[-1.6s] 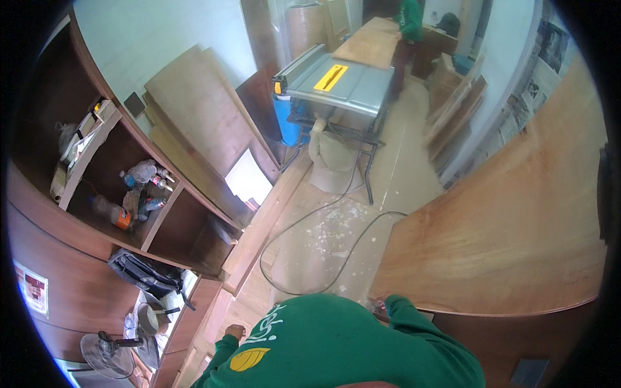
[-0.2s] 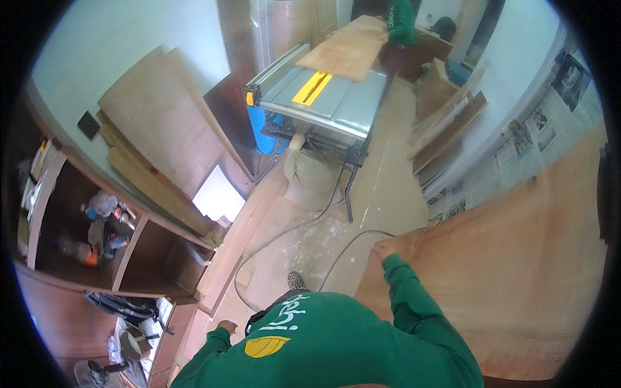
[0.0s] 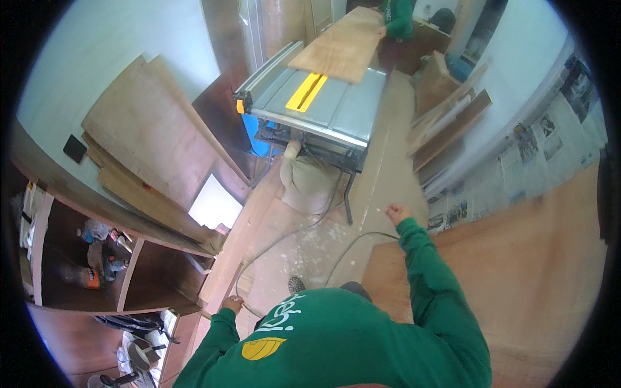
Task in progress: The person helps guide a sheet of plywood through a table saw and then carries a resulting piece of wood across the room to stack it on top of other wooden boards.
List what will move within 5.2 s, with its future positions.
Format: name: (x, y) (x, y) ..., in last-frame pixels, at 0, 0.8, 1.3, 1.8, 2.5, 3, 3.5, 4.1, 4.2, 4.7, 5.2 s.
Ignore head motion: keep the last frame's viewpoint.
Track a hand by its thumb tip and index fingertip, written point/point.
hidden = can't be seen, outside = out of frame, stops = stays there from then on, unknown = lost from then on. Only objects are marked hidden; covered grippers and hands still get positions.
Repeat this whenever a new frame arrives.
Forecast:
long plywood board: (343, 46) (339, 49) (340, 50) (344, 51) (340, 58) (337, 64) (333, 64) (332, 66) (333, 66) (331, 75) (307, 91)
left hand: (242, 302)/(243, 301) (303, 337)/(301, 339) (301, 328)/(301, 327) (303, 321)/(303, 320) (300, 318)/(298, 318) (296, 315)/(295, 315) (285, 270)/(283, 270) (315, 133)/(315, 143) (313, 134)/(314, 144) (303, 154)/(304, 162) (282, 193)/(284, 201)
right hand: (385, 208)/(387, 207) (348, 99)/(347, 92) (342, 101)/(341, 97) (346, 106)/(344, 99) unknown

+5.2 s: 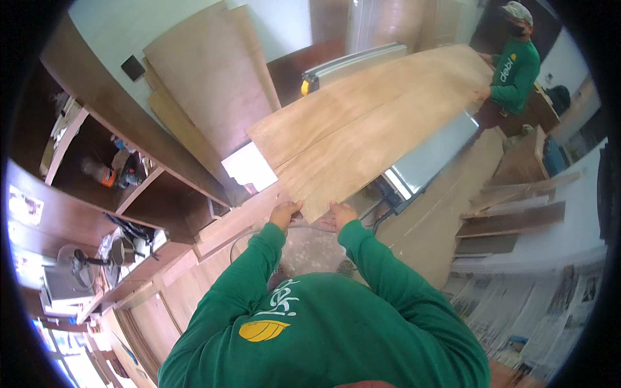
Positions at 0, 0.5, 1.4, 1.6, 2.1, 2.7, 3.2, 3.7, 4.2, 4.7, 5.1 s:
long plywood board: (367, 114) (351, 126) (327, 137) (313, 140) (288, 157) (259, 173) (251, 172) (237, 186) (201, 211) (166, 257) (168, 270)
left hand: (301, 202)/(299, 209) (273, 233)/(278, 235) (262, 142)/(267, 131) (250, 148)/(260, 137) (221, 168)/(231, 154) (194, 189)/(203, 175) (190, 190)/(198, 176) (178, 202)/(186, 188) (155, 223)/(161, 208) (147, 234)/(152, 222) (150, 230)/(155, 221)
right hand: (332, 201)/(331, 204) (322, 219)/(322, 216) (320, 224)/(341, 223) (306, 228)/(327, 225) (278, 253)/(299, 251) (240, 274)/(260, 274) (238, 267)/(260, 267) (224, 275)/(246, 276) (193, 295)/(212, 297) (181, 310)/(200, 310) (184, 311)/(196, 309)

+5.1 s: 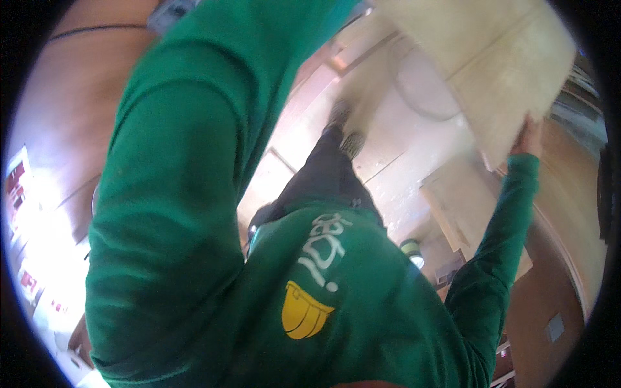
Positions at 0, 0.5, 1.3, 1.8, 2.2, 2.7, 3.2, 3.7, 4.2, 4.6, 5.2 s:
long plywood board: (490, 53) (503, 28) (477, 41) (460, 63) (430, 96) (367, 129) (293, 121) (296, 129) (298, 130) (290, 128) (251, 126)
narrow plywood strip: hidden hidden hidden hidden hidden hidden (334, 256) (359, 266) (462, 167) (576, 284) (576, 284)
left hand: outside (393, 2)/outside (311, 64)/(323, 35) (268, 119)/(279, 82) (243, 148)/(250, 113) (215, 189)/(218, 158) (194, 199)/(196, 185) (192, 214)/(192, 209) (195, 212)/(194, 208) (192, 211)/(192, 206) (159, 198)/(160, 199)
right hand: (524, 115)/(522, 110) (507, 118)/(517, 113) (453, 176)/(474, 168) (411, 216)/(433, 207) (379, 239)/(405, 228) (352, 255)/(380, 244) (332, 252)/(358, 245) (341, 255)/(364, 247) (403, 208)/(420, 202) (355, 167)/(355, 154) (290, 130)/(289, 124)

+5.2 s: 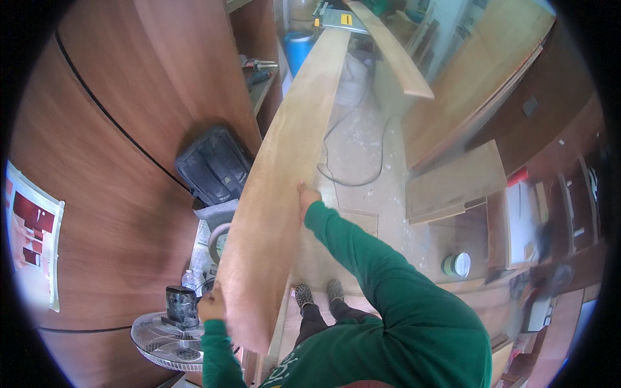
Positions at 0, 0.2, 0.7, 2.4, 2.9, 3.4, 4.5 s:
long plywood board: (279, 179) (267, 211) (298, 242) (250, 263) (280, 273) (371, 281) (434, 332)
left hand: (217, 284)/(215, 299) (199, 312)/(196, 327) (212, 309)/(202, 323) unknown
right hand: (300, 182)/(296, 187) (294, 214)/(288, 219) (319, 241)/(312, 248) (344, 278)/(327, 277) (381, 312)/(364, 309) (443, 334)/(434, 331) (401, 350)/(392, 352)

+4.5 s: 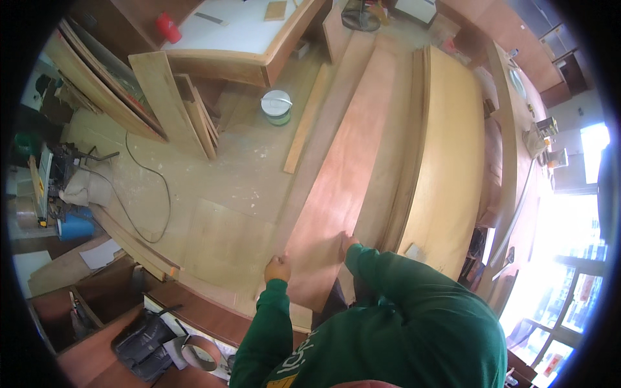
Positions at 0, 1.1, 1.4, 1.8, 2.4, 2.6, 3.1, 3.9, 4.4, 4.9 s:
long plywood board: (338, 179) (347, 168) (338, 183) (332, 197) outside stops
left hand: (285, 253)/(281, 262) (315, 224)/(312, 228) (308, 226)/(305, 226) (303, 228)/(296, 226) (305, 246)/(297, 257) (300, 202)/(293, 216) (312, 103)/(305, 117) (320, 51)/(309, 51) outside/(353, 3) (380, 43)/(382, 51)
right hand: (340, 233)/(342, 239) (360, 204)/(363, 207) (350, 220)/(350, 210) (345, 223)/(342, 216) (427, 250)/(430, 260) (446, 234)/(445, 239) (441, 126)/(440, 129) (450, 58)/(451, 65) (439, 31)/(441, 36) outside/(398, 1)

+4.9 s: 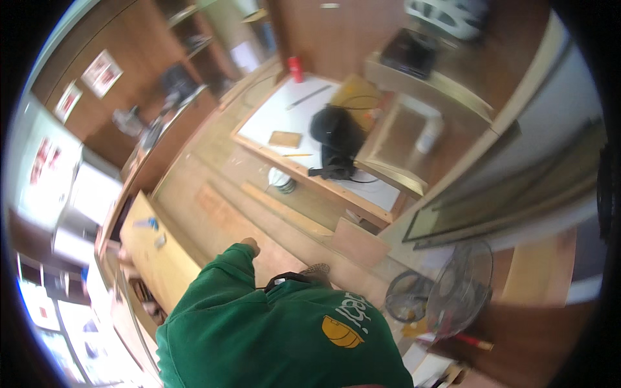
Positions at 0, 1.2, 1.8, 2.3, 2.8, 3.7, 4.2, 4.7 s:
black pedestal fan: (451, 291) (454, 292) (452, 290) (475, 306) (463, 318) (467, 273) stops
left hand: (258, 249)/(251, 250) (244, 252)/(245, 255) (255, 305)/(256, 303) (260, 303)/(260, 301) (278, 298)/(275, 292) (278, 332)/(273, 332) (266, 298)/(262, 305) (232, 266)/(239, 261)
right hand: (394, 332)/(389, 337) (488, 292)/(486, 291) (474, 288)/(471, 291) (502, 303)/(498, 305) (490, 291)/(486, 292) (429, 269)/(426, 272) (387, 265)/(386, 266) (355, 269)/(356, 268)

